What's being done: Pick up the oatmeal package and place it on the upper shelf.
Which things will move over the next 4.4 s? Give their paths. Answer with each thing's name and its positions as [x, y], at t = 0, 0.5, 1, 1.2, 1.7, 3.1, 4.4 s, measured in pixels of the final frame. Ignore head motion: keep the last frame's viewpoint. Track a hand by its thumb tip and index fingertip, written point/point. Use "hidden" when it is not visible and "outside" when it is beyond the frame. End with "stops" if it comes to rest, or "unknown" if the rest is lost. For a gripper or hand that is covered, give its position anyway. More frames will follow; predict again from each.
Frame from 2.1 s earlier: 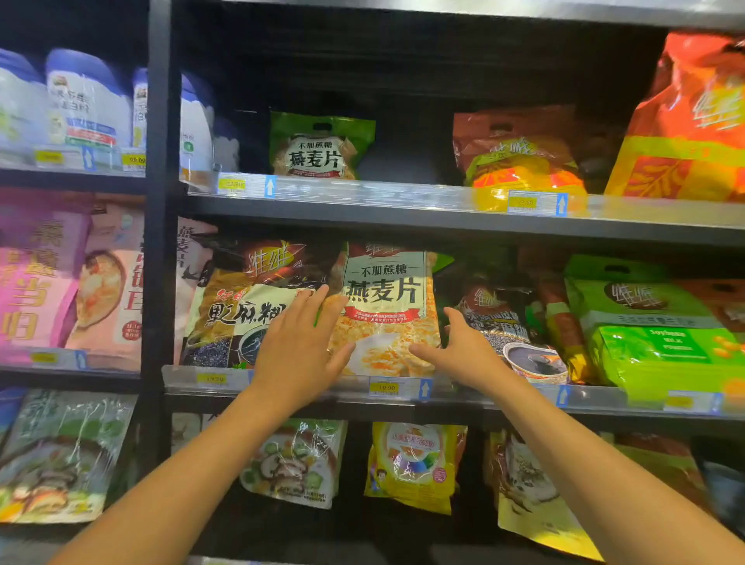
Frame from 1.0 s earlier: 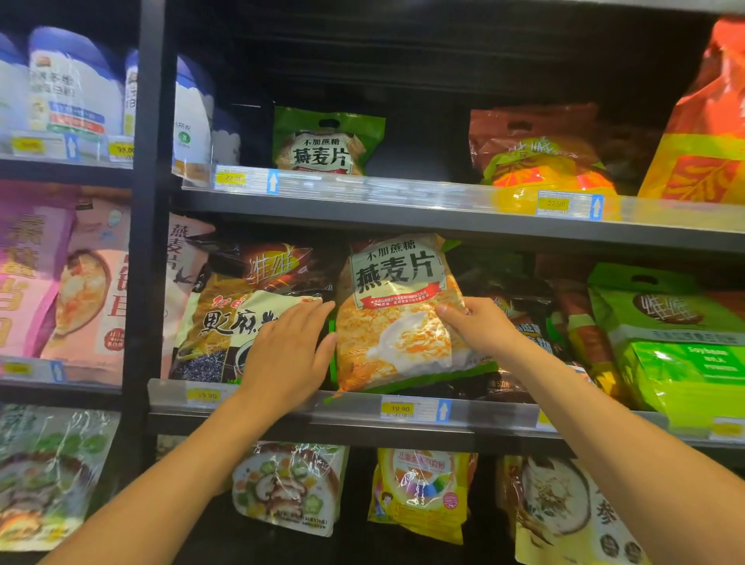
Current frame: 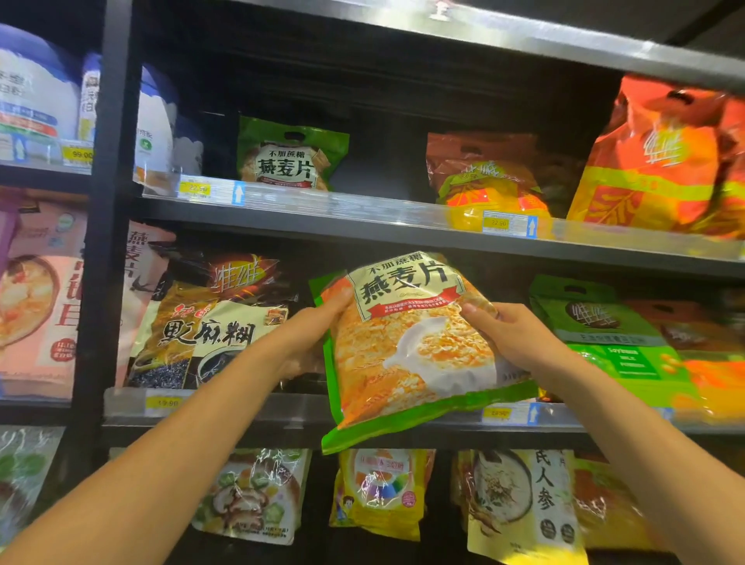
green-edged oatmeal bag: [416, 338] [435, 361] [428, 313] [407, 252] [346, 142] [279, 130] [280, 155]
left hand: [358, 293]/[364, 323] [385, 314]/[374, 324] [379, 252]/[345, 250] [356, 191]/[332, 204] [309, 83]/[265, 103] [264, 100]/[230, 92] [260, 176]/[244, 156]
right hand: [462, 304]/[465, 337] [494, 338]/[482, 360] [497, 315]/[482, 313] [474, 275]/[460, 263] [394, 151]/[392, 158] [313, 139]/[318, 148] [308, 201]/[319, 191]

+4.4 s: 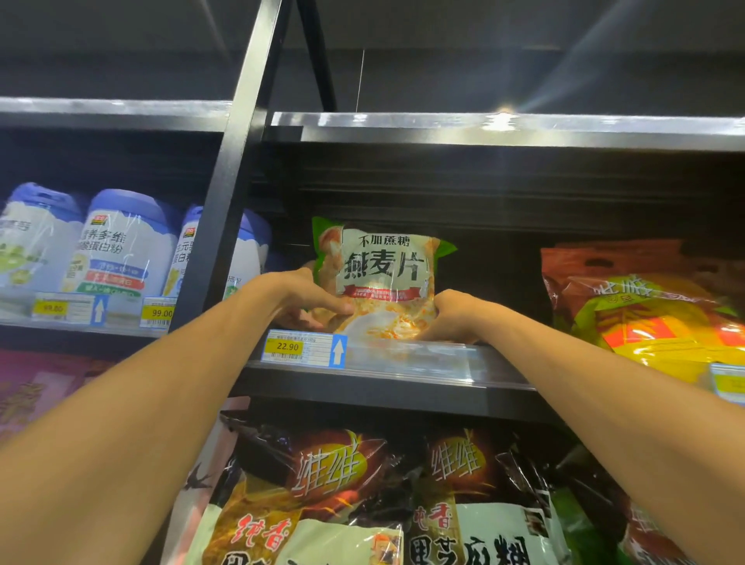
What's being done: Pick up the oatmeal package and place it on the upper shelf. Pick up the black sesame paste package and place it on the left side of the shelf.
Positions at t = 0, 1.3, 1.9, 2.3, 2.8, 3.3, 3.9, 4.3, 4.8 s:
black sesame paste bag with cream and gold label: [297, 550] [297, 550] [297, 550] [297, 550] [297, 550] [297, 550] [300, 559] [350, 537] [405, 528]
left hand: [356, 317]/[334, 292] [344, 318]/[316, 273] [352, 295]/[341, 251] [374, 344]/[363, 278] [305, 473]/[288, 403] [272, 489]/[237, 452] [235, 496]/[246, 421] [285, 467]/[243, 452] [352, 482]/[340, 511]
right hand: [410, 343]/[419, 327] [419, 336]/[441, 302] [470, 290]/[483, 261] [507, 393]/[505, 343] outside/[453, 511] outside outside [433, 550]/[414, 532] [498, 545]/[487, 533]

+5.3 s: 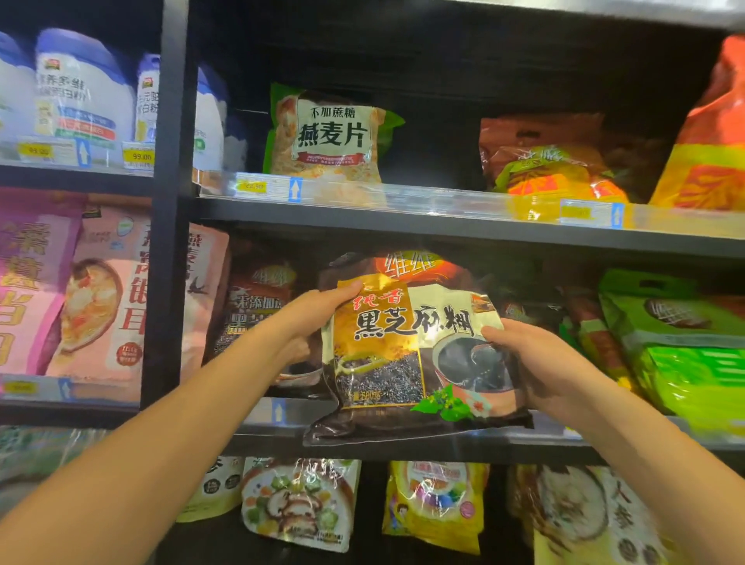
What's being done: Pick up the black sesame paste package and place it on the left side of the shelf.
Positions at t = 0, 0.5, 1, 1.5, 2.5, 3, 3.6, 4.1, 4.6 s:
black sesame paste bag with cream and gold label: [413, 340] [424, 324] [416, 337] [418, 348] [413, 339] [410, 337] [412, 338] [396, 336] [396, 336]
left hand: [365, 288]/[367, 308] [382, 289]/[375, 298] [376, 314]/[350, 291] [385, 371]/[354, 347] [383, 384]/[362, 350] [380, 383]/[360, 350] [370, 366]/[352, 315] [448, 347]/[432, 288] [533, 327]/[522, 282]
right hand: [478, 325]/[462, 326] [463, 341]/[460, 329] [445, 359]/[453, 341] [453, 391]/[465, 357] [439, 388]/[451, 375] [432, 382]/[450, 378] [450, 370]/[475, 349] [532, 356]/[557, 322] [584, 364]/[605, 329]

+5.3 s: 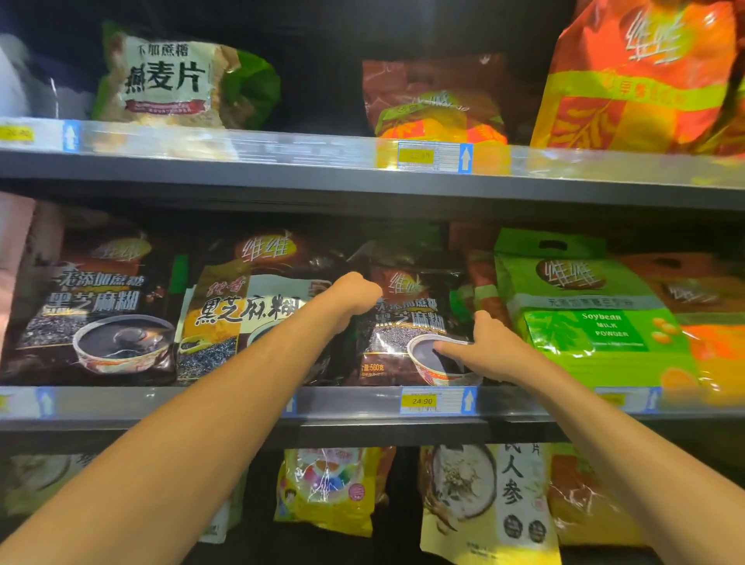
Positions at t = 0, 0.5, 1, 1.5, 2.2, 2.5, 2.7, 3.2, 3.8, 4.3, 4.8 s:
dark black sesame paste bag with red top: [407, 323] [411, 324] [410, 314] [425, 300] [445, 333] [429, 346] [403, 371] [230, 430] outside [39, 386] [76, 302]
left hand: [376, 293]/[359, 282] [369, 301]/[357, 304] [374, 277]/[380, 286] [388, 253]/[377, 266] [395, 275]/[402, 296] [376, 282]/[390, 306] [335, 314]/[357, 333] [128, 373]/[167, 388] outside outside outside
right hand: [433, 346]/[473, 331] [427, 352]/[477, 333] [435, 334]/[479, 315] [454, 305]/[494, 286] [482, 356]/[516, 309] [467, 398]/[522, 324] [432, 456]/[509, 350] [228, 557]/[316, 455] outside/[76, 479] [66, 390]/[121, 366] [92, 281]/[130, 297]

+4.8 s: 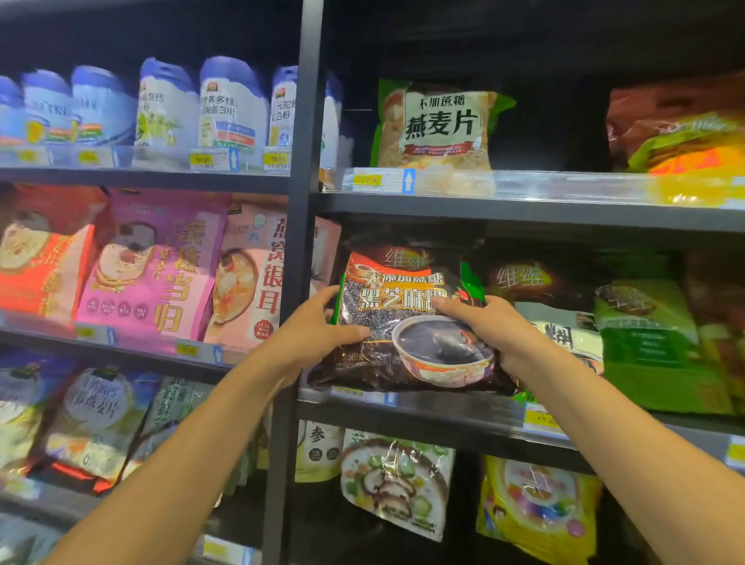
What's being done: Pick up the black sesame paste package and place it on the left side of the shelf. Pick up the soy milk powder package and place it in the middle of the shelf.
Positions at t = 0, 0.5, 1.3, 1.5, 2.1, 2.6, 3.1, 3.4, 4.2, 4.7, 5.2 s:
left hand: [372, 332]/[352, 288] [367, 318]/[338, 259] [366, 333]/[332, 270] [374, 353]/[340, 294] [367, 349]/[329, 288] [394, 343]/[377, 285] [604, 425]/[574, 340] outside outside outside outside
right hand: [431, 300]/[443, 314] [416, 294]/[436, 312] [406, 315]/[450, 338] [401, 357]/[441, 353] [406, 388]/[435, 343] [428, 353]/[455, 328] [689, 433]/[711, 370] outside outside outside outside

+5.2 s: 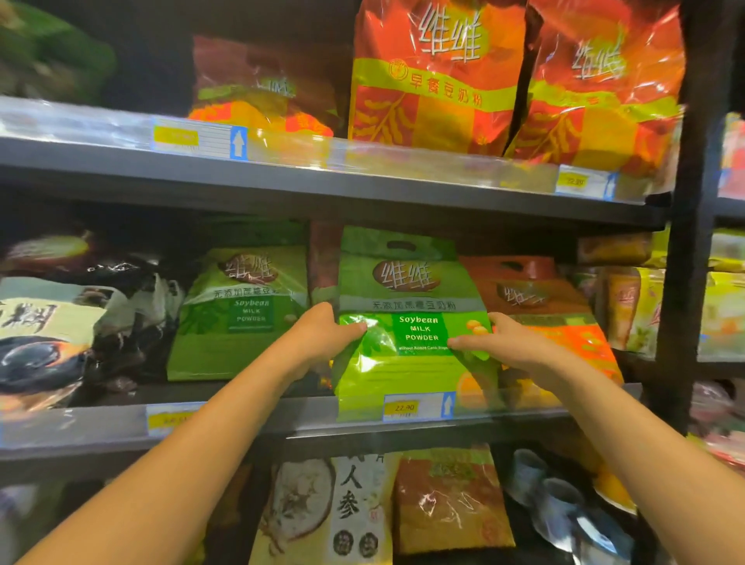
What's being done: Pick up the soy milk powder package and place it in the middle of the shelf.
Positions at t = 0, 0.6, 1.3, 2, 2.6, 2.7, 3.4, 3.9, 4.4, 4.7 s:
green soy milk powder bag: [412, 320] [399, 313] [279, 302] [252, 306] [249, 307] [250, 305] [253, 300] [256, 303] [255, 301] [248, 302]
left hand: [369, 325]/[350, 325] [354, 321]/[337, 308] [217, 312]/[210, 294] [193, 334]/[174, 319] [177, 391]/[163, 396] [177, 387]/[167, 395] [182, 382]/[170, 384] [186, 390]/[189, 349] [179, 371]/[182, 354] [185, 363]/[183, 358]
right hand: [442, 344]/[472, 320] [434, 337]/[447, 309] [303, 321]/[331, 299] [281, 346]/[308, 324] [275, 379]/[277, 378] [276, 377]/[277, 377] [282, 384]/[282, 374] [278, 379]/[285, 349] [273, 378]/[283, 360] [251, 369]/[272, 348]

